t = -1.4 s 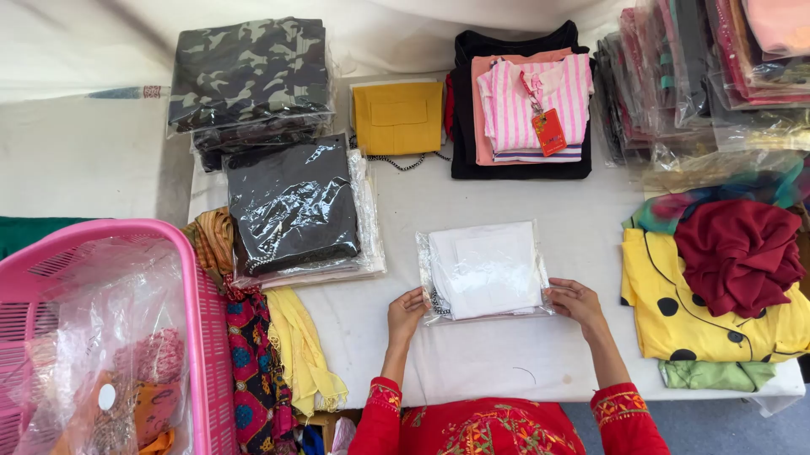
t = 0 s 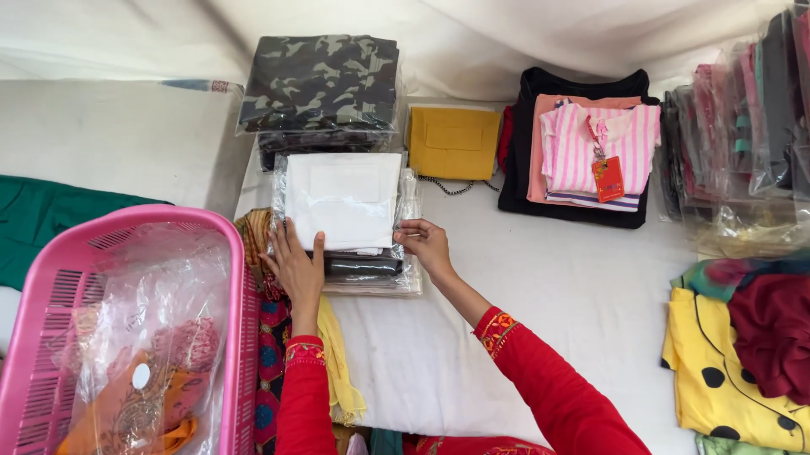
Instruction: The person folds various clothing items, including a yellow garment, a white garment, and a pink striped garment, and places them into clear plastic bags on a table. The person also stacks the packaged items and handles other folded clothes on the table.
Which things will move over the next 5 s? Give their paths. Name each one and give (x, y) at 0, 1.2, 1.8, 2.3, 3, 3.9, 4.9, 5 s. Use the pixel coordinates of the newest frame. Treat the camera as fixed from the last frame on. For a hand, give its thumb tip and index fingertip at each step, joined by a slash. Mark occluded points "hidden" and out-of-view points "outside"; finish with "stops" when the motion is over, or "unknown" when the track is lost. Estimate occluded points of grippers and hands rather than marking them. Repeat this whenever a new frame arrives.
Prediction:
clear plastic bag: hidden hidden hidden hidden (188, 310) (184, 344) (168, 337) (161, 332)
left hand: (321, 235)/(286, 219) (343, 214)/(308, 186) (338, 214)/(309, 187) (178, 358)/(191, 361) (221, 372)/(196, 360) (219, 385)/(220, 360) (193, 374)/(182, 383) (169, 374)/(160, 382)
right hand: (397, 233)/(400, 225) (367, 256)/(363, 224) (469, 324)/(476, 285) (581, 348)/(601, 317) (590, 339)/(607, 313) (590, 342)/(608, 317) stops

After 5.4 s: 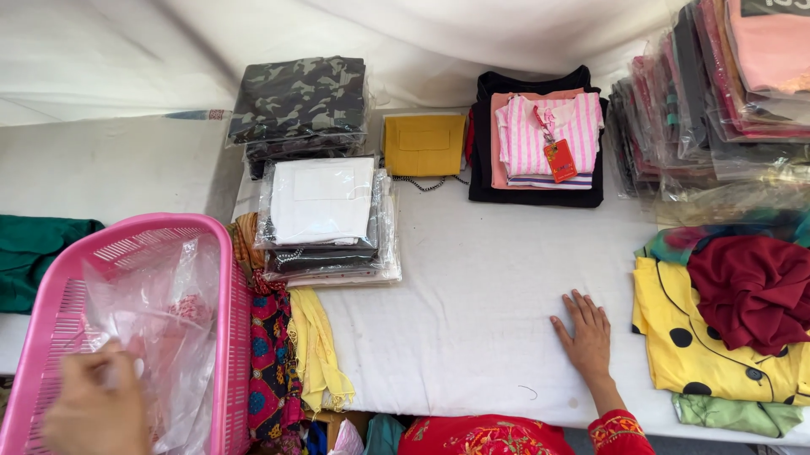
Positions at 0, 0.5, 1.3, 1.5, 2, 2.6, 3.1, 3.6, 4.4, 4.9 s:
clear plastic bag: (149, 339) (395, 324) (431, 317) (430, 315) (456, 305) (452, 320) (452, 319) (462, 320) (465, 343) (468, 328)
left hand: (113, 368)/(109, 380) (463, 337)/(456, 333) (492, 365)/(487, 351) (494, 367)/(489, 342) (501, 372)/(487, 336) (456, 355)/(442, 324) (457, 357)/(443, 321) (457, 320)/(436, 284) (462, 307)/(451, 295) (488, 374)/(492, 366)
right hand: (553, 320)/(567, 296) (556, 318)/(569, 294) (530, 300)/(543, 285) (468, 321)/(471, 293) (534, 309)/(559, 283) (538, 317)/(546, 292) (540, 318)/(544, 296) (538, 338)/(533, 332) (552, 339)/(548, 332) (561, 284)/(561, 273)

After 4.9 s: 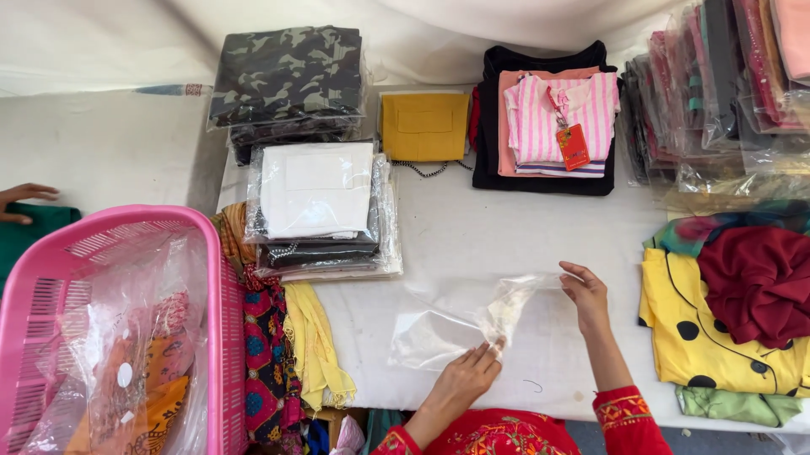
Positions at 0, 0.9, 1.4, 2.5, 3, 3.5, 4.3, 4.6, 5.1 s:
clear plastic bag: (466, 321) (445, 335) (446, 323) (438, 338) (437, 328) (430, 312) (421, 320) stops
left hand: (487, 371)/(491, 362) (511, 403)/(512, 360) (464, 341)/(441, 301) (502, 339)/(503, 305) (513, 350)/(499, 305) (504, 325)/(494, 284) (512, 334)/(486, 288) stops
right hand: (562, 275)/(562, 264) (504, 301)/(507, 291) (526, 309)/(528, 289) (508, 308)/(518, 282) (491, 311)/(489, 286) (495, 342)/(500, 288) (443, 159)/(457, 164) (431, 148)/(449, 153) (434, 156)/(453, 147)

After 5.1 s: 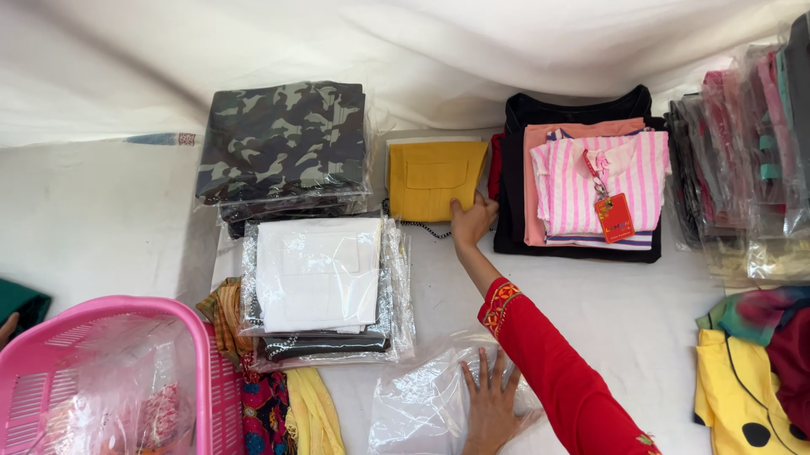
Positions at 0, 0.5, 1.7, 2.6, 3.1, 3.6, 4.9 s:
clear plastic bag: (443, 397) (439, 399) (451, 391) (423, 415) (420, 421) (424, 415) (421, 428)
folded mustard yellow garment: (435, 181) (428, 181) (522, 392) (575, 393) (570, 400) (610, 418) outside
left hand: (544, 411)/(516, 362) (541, 414)/(515, 365) (546, 433)/(527, 388) (538, 394)/(529, 363) (526, 413)/(537, 387) (489, 387)/(494, 366) (490, 390)/(499, 364)
right hand: (454, 203)/(475, 191) (448, 200)/(452, 186) (555, 367)/(565, 328) (589, 382)/(585, 354) (563, 378)/(581, 360) (605, 401)/(614, 382) (610, 450)/(602, 421)

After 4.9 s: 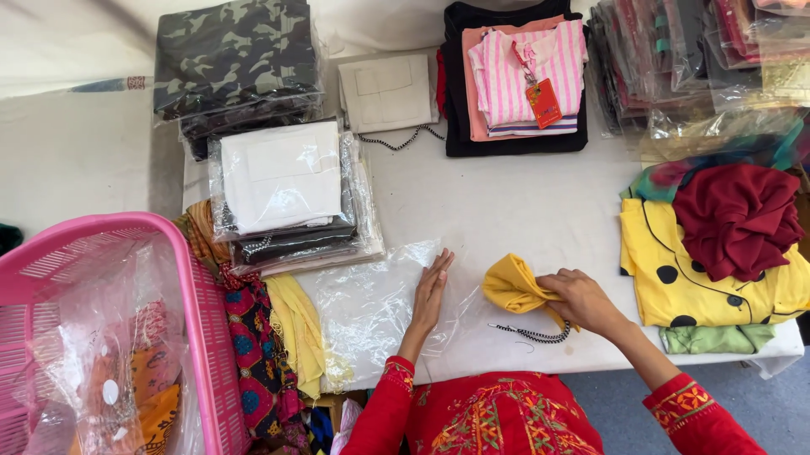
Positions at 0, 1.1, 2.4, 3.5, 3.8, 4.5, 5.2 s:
clear plastic bag: (386, 310) (382, 311) (386, 307) (392, 303) (387, 304) (403, 305) (408, 298)
folded mustard yellow garment: (521, 287) (498, 279) (495, 275) (508, 247) (484, 257) (470, 275) (449, 281)
left hand: (443, 270)/(452, 253) (449, 277)/(459, 261) (447, 283)/(454, 273) (441, 270)/(446, 269) (432, 267)/(442, 265) (479, 282)/(486, 269) (520, 315)/(529, 306)
right hand: (548, 305)/(540, 283) (522, 296)/(511, 275) (521, 291)/(511, 270) (537, 266)/(530, 247) (513, 273)/(504, 255) (494, 288)/(484, 275) (479, 297)/(479, 278)

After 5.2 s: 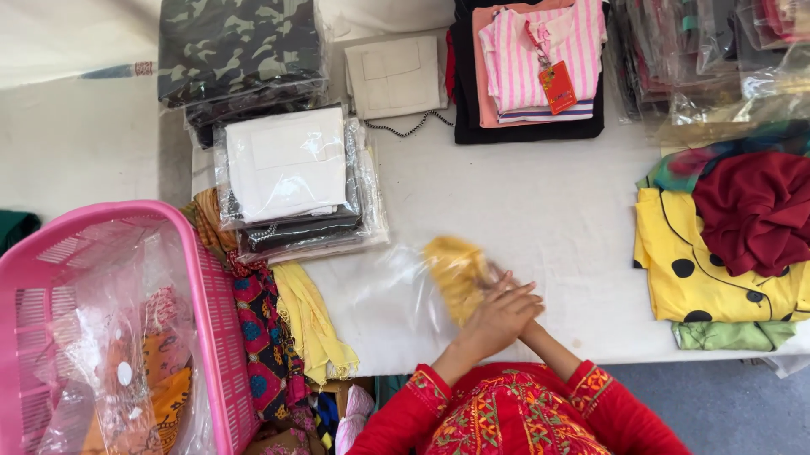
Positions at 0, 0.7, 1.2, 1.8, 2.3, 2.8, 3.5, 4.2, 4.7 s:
clear plastic bag: (415, 293) (468, 230) (456, 240) (476, 214) (490, 208) (479, 180) (478, 178) (460, 217) (504, 203)
folded mustard yellow garment: (458, 276) (490, 256) (480, 255) (492, 252) (525, 221) (504, 222) (508, 211) (460, 224) (492, 221)
left hand: (528, 314)/(538, 305) (460, 268)/(460, 251) (505, 285)/(503, 260) (525, 319)/(525, 290) (517, 275)/(480, 227) (537, 280)/(528, 246) (507, 229)/(487, 197) (507, 264)/(519, 254) (536, 295)/(545, 269)
right hand: (489, 292)/(490, 272) (513, 268)/(509, 257) (505, 269)/(503, 253) (506, 239)/(494, 232) (527, 225)/(498, 212) (522, 236)/(503, 225) (519, 212)/(509, 208) (473, 248)/(473, 231) (512, 238)/(497, 220)

